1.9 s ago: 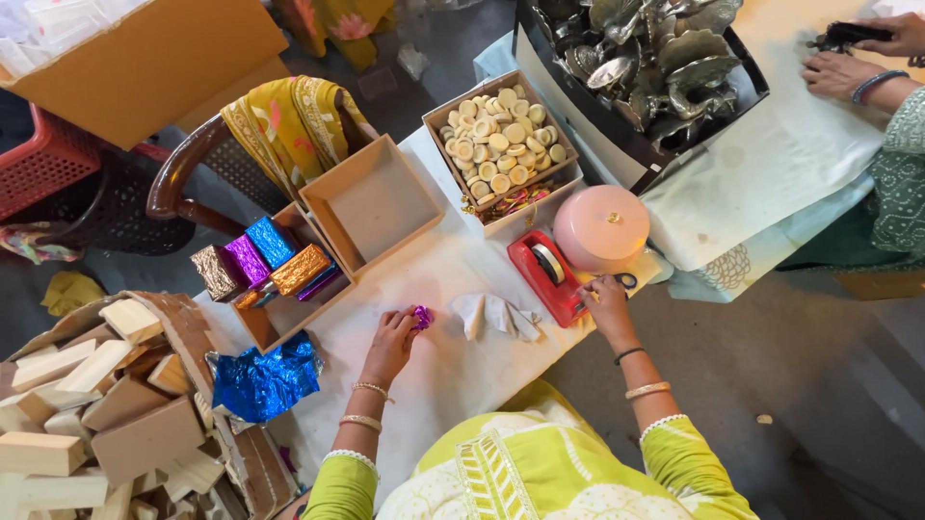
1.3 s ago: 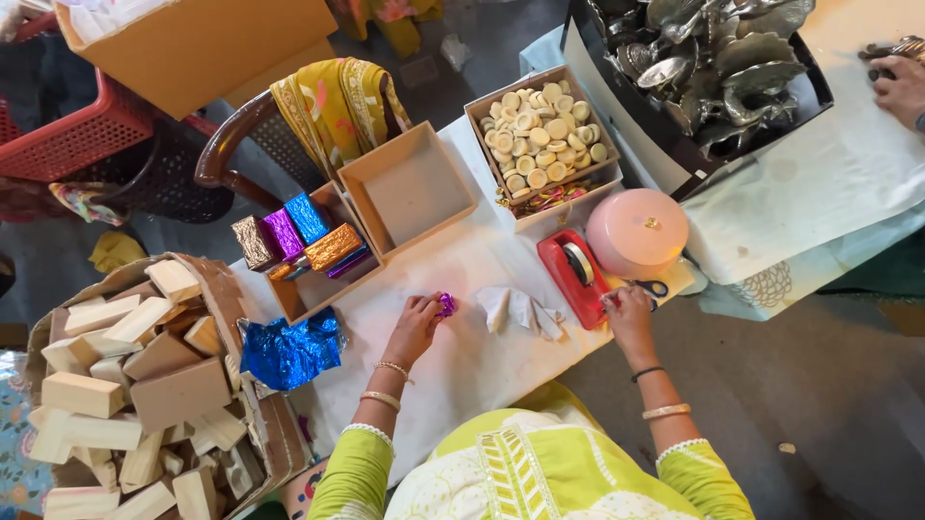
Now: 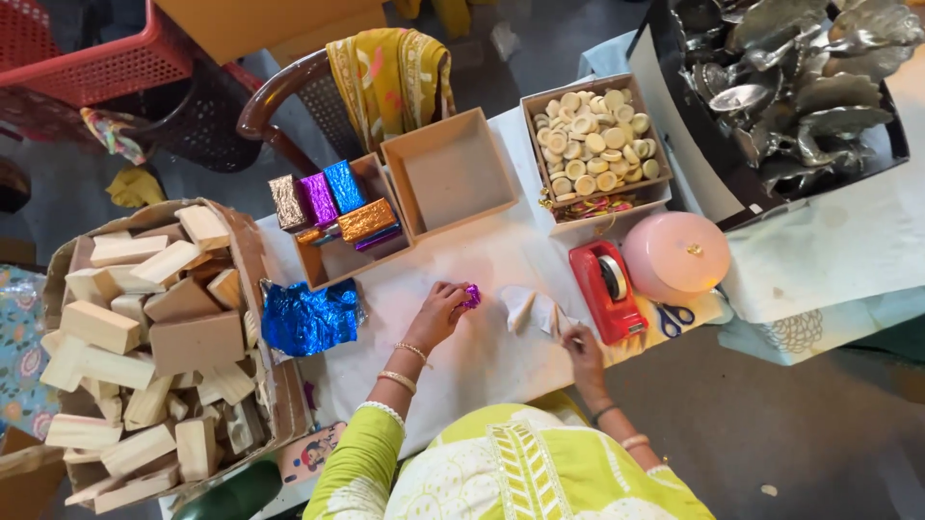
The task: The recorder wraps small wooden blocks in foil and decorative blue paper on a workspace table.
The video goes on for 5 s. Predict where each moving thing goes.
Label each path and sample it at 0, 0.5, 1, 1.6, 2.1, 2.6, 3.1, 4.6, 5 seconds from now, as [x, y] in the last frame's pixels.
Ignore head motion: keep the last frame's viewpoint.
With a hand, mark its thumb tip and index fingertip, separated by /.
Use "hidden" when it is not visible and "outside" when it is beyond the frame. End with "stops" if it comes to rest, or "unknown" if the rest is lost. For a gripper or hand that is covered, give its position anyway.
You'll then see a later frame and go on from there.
purple foil-wrapped block: [470, 296] [462, 298] [464, 297] [466, 303] [467, 304] [464, 299] [456, 293] [317, 235] [317, 235]
left hand: [464, 307]/[468, 298] [463, 309]/[468, 299] [463, 305]/[468, 297] [464, 316]/[473, 300] [464, 318]/[471, 308] [458, 310]/[469, 297] [462, 310]/[468, 295] [352, 264]/[340, 235] [351, 267]/[339, 231]
right hand: [564, 341]/[567, 333] [468, 289]/[467, 286] [463, 283]/[464, 284] [471, 299]/[467, 287] [473, 289]/[471, 287] [488, 276]/[488, 278] [505, 305]/[503, 284] [511, 303]/[508, 284] [512, 302]/[508, 284]

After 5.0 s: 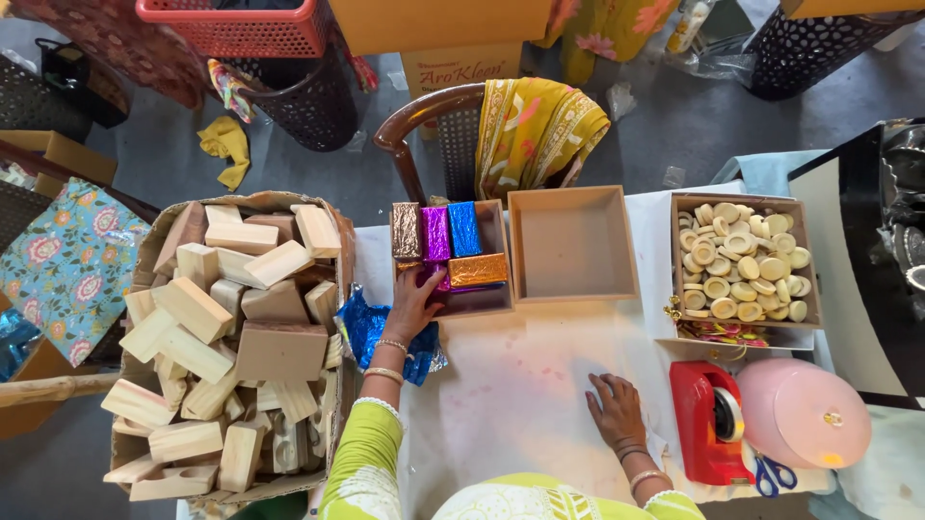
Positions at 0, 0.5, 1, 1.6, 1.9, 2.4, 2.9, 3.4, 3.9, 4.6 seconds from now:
purple foil-wrapped block: [437, 277] [434, 280] [425, 282] [426, 285] [426, 282] [423, 294] stops
left hand: [439, 305]/[443, 269] [421, 295]/[445, 277] [424, 295]/[443, 271] [418, 300]/[399, 279] [421, 297]/[401, 276] [493, 416]/[496, 400] [493, 470]/[495, 431] outside/[432, 490] outside outside
right hand: [590, 395]/[592, 375] [589, 395]/[592, 375] [588, 395]/[591, 374] [589, 396]/[592, 375] [589, 396]/[593, 375] [593, 394]/[597, 376] [593, 395]/[596, 377] [598, 376]/[603, 363] [602, 380]/[609, 363] [605, 398]/[609, 369]

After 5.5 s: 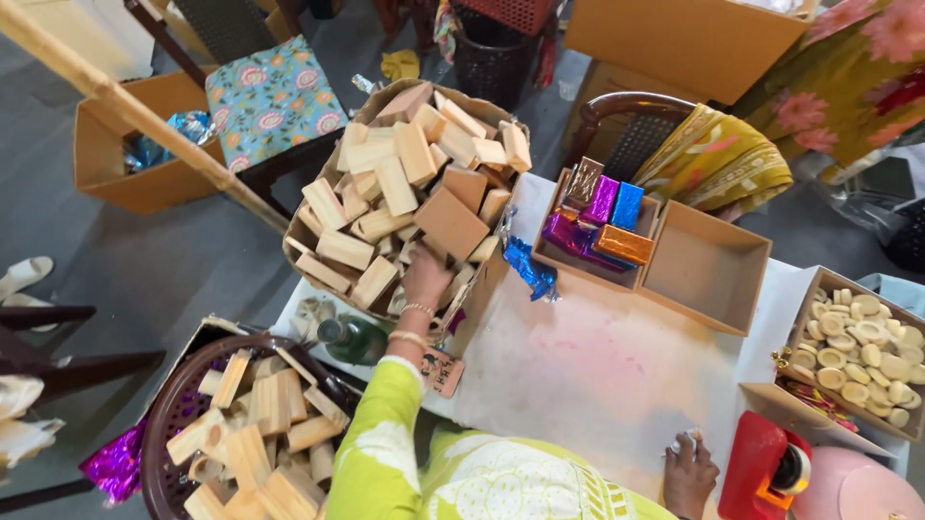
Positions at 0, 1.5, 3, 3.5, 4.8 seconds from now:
white wiping cloth: hidden [586, 324] [630, 407] [615, 398] [662, 432]
wooden block with two holes and swivel lid: hidden [598, 308] [651, 429] [644, 435] [788, 413]
left hand: [454, 268]/[415, 244] [558, 330]/[576, 315] [607, 416]/[632, 403] [601, 398]/[616, 392] [688, 369]/[703, 363]
right hand: [668, 447]/[679, 433] [582, 345]/[586, 317] [655, 372]/[650, 371] [608, 408]/[618, 390] [650, 450]/[663, 429]

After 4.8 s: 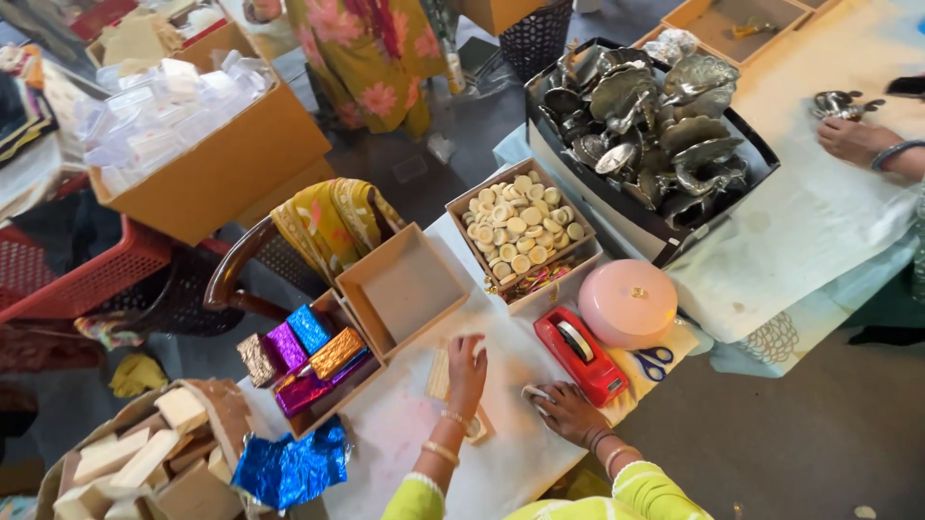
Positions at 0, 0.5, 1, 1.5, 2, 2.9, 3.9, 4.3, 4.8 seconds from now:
small round wooden cap: hidden hidden hidden [541, 212] [454, 387] [447, 400] hidden hidden hidden
small round wooden cap: hidden hidden hidden hidden hidden hidden hidden [509, 235] [434, 401]
left hand: [482, 351]/[482, 338] [522, 236]/[522, 213] [556, 229]/[552, 216] [551, 224]/[539, 222] [453, 392]/[458, 375] [447, 404]/[448, 395] [515, 261]/[516, 247] [528, 254]/[519, 248] [449, 407]/[434, 403]

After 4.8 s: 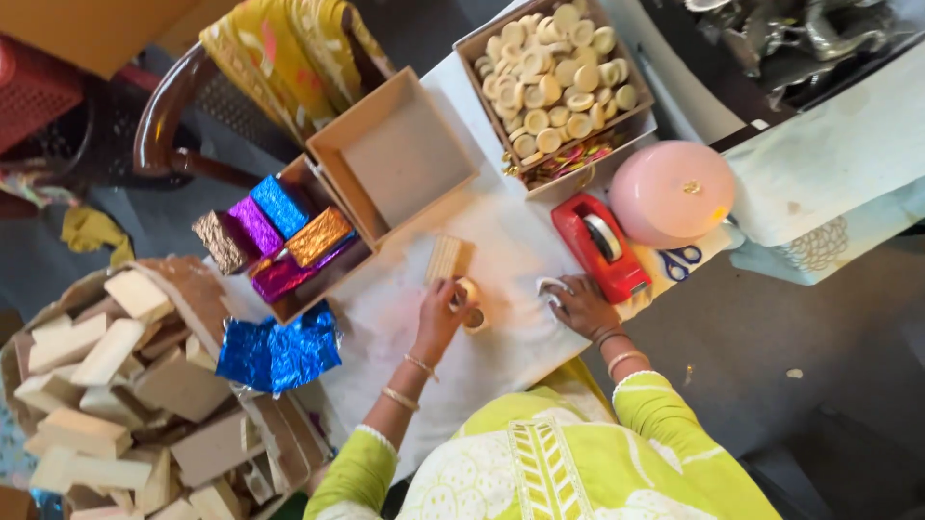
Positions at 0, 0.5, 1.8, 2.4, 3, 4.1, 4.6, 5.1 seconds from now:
wooden block with two holes and swivel lid: [458, 282] [458, 282] [482, 335] [468, 285] stops
small round wooden cap: [460, 296] [472, 319] hidden hidden hidden hidden hidden hidden
light blue foil sheet: hidden hidden hidden hidden hidden outside [374, 516] outside
left hand: [476, 302]/[460, 299] [471, 327]/[472, 316] [462, 366]/[482, 309] [474, 301]/[455, 275] [470, 323]/[438, 301] [415, 500]/[414, 491] outside outside

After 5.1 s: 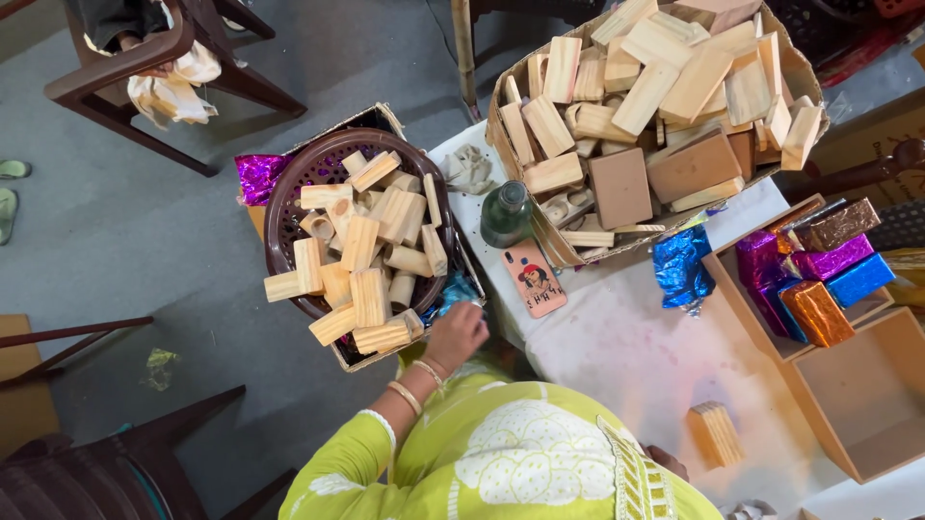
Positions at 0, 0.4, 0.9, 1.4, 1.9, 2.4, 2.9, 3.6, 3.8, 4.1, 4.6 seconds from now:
light blue foil sheet: [458, 293] [553, 316] [624, 351] [669, 400] [670, 412] [698, 411] [708, 408] [697, 397] [695, 403] [666, 396] [693, 437]
left hand: [481, 321]/[474, 314] [535, 370]/[545, 364] [605, 351]/[607, 320] [646, 363]/[647, 359] [685, 397]/[699, 371] [720, 369]/[714, 365] [706, 395]/[714, 366] [692, 379]/[703, 338] [699, 390]/[740, 339] [683, 376]/[680, 363] [748, 425]/[793, 393]
right hand: [640, 460]/[641, 471] [609, 362]/[589, 350] [610, 359]/[612, 345] [704, 419]/[697, 410] [698, 429]/[697, 426] [739, 459]/[723, 427] [722, 440]/[744, 433] [711, 437]/[732, 436] [695, 438]/[709, 430] [691, 431]/[698, 425] [724, 453]/[741, 445]

